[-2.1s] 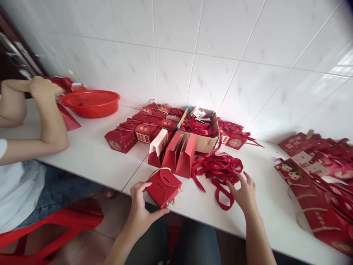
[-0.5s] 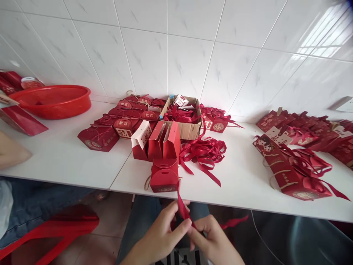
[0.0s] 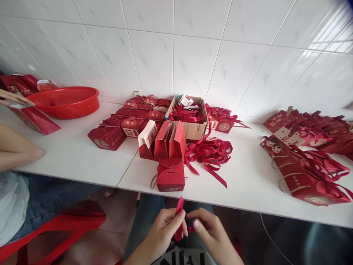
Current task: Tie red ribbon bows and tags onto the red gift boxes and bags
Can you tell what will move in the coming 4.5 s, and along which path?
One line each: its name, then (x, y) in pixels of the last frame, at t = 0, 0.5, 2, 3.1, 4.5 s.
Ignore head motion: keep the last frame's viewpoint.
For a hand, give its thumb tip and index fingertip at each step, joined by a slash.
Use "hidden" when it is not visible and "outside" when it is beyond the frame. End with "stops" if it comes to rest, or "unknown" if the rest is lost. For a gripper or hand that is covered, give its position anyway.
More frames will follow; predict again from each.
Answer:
small red gift box with rope handles: (171, 175) (171, 175) (177, 181) (176, 188) (177, 186)
red satin ribbon: (180, 221) (184, 215) (185, 200) (188, 183) (185, 193)
left hand: (185, 209)/(184, 237) (169, 199)/(170, 204) (172, 172)/(178, 180) (173, 164)/(176, 164) (163, 172)/(164, 165)
right hand: (191, 223)/(185, 220) (189, 204)/(189, 217) (188, 181)/(187, 186) (199, 171)/(197, 174) (177, 174)/(177, 184)

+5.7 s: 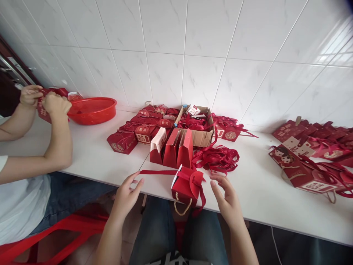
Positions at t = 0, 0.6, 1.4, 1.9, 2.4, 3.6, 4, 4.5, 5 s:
red satin ribbon: (191, 178) (196, 184) (196, 185) (195, 186) (193, 182) (196, 179) (194, 179) stops
left hand: (144, 178)/(141, 172) (171, 177)/(171, 170) (174, 182)/(170, 190) (174, 183)/(167, 192) (168, 182)/(163, 180) (164, 168)/(164, 160) (162, 171)/(162, 167) (157, 179)/(158, 170) (158, 178)/(157, 181)
right hand: (211, 182)/(209, 179) (201, 194)/(201, 195) (213, 194)/(212, 205) (210, 189)/(209, 199) (215, 185)/(214, 187) (229, 177)/(232, 173) (232, 180)/(232, 180) (228, 186)/(230, 184) (231, 185)/(229, 183)

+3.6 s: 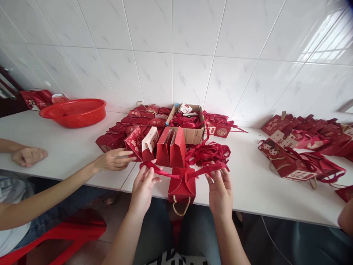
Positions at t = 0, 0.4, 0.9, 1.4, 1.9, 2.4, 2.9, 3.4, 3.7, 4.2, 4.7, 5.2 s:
red satin ribbon: (186, 176) (185, 176) (185, 178) (183, 177) (183, 177) (183, 177) (181, 179) (188, 156) (189, 155) (187, 157) (184, 158) (183, 163)
left hand: (154, 168)/(155, 160) (152, 171)/(153, 167) (148, 179)/(149, 171) (149, 178)/(148, 181) (136, 168)/(133, 172) (122, 162)/(121, 169) (138, 146)/(139, 149) (190, 140)/(195, 140) (193, 140)/(192, 137) (187, 140)/(186, 148) (180, 141)/(188, 139) (184, 145)/(188, 142)
right hand: (218, 172)/(221, 168) (221, 174)/(222, 175) (218, 181)/(220, 179) (221, 179)/(219, 178) (224, 174)/(225, 173) (230, 173)/(231, 172) (224, 155)/(222, 156) (197, 144)/(193, 144) (197, 142)/(190, 144) (195, 137)/(187, 143) (193, 143)/(187, 150) (190, 149)/(182, 151)

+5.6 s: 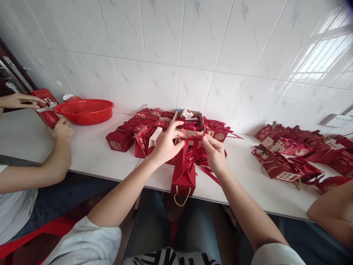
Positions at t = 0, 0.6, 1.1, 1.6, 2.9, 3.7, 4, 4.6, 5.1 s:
red satin ribbon: (190, 147) (186, 171) (187, 173) (185, 172) (186, 173) (185, 177) (189, 167) (188, 173) (187, 172)
left hand: (186, 143)/(183, 125) (145, 169)/(138, 163) (181, 173)/(177, 164) (181, 172)/(176, 164) (177, 170)/(168, 180) (169, 181)/(169, 185) (180, 167)/(184, 169) (183, 173)/(190, 171) (180, 170)/(183, 173)
right hand: (204, 139)/(196, 138) (230, 178)/(228, 182) (200, 170)/(199, 169) (189, 177)/(191, 172) (197, 171)/(205, 180) (203, 179)/(205, 186) (199, 163)/(198, 169) (188, 174)/(190, 178) (191, 176)/(193, 178)

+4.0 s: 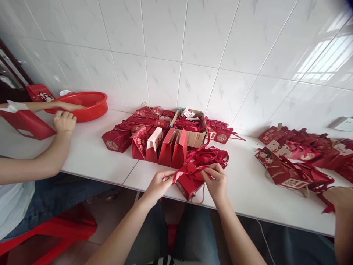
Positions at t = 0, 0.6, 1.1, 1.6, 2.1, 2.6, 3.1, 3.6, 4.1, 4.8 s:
small red gift box with rope handles: (190, 182) (188, 193) (185, 191) (182, 188) (183, 191) (182, 191) (182, 191) (231, 172) (234, 162) (239, 146)
red satin ribbon: (190, 173) (188, 180) (187, 178) (185, 181) (185, 184) (185, 183) (184, 183) (238, 167) (240, 157) (243, 143)
left hand: (180, 173)/(185, 175) (183, 179)/(191, 177) (180, 176)/(183, 179) (174, 180)/(173, 183) (172, 178)/(170, 181) (170, 176)/(172, 178) (172, 176)/(173, 172) (171, 175)/(172, 174) (173, 177)/(174, 178) (175, 178)/(177, 181)
right hand: (201, 169)/(199, 174) (189, 180)/(190, 184) (192, 182)/(194, 185) (201, 181)/(201, 186) (201, 185)/(202, 189) (200, 186)/(201, 190) (187, 207)/(199, 173) (228, 183)/(243, 174) unknown

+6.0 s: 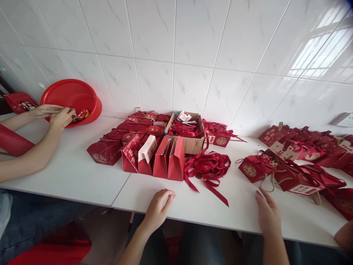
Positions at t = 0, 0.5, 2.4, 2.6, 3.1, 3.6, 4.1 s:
small red gift box with rope handles: (254, 169) (247, 171) (226, 157) (226, 157) (240, 160) (293, 174) (302, 181)
red satin ribbon: (259, 162) (250, 163) (228, 149) (228, 149) (242, 153) (296, 166) (310, 173)
right hand: (257, 194)/(257, 189) (235, 189)/(233, 177) (269, 189)/(269, 192) (228, 166)/(240, 158) (233, 158)/(237, 154) (288, 171)/(294, 166) (215, 158)/(224, 148)

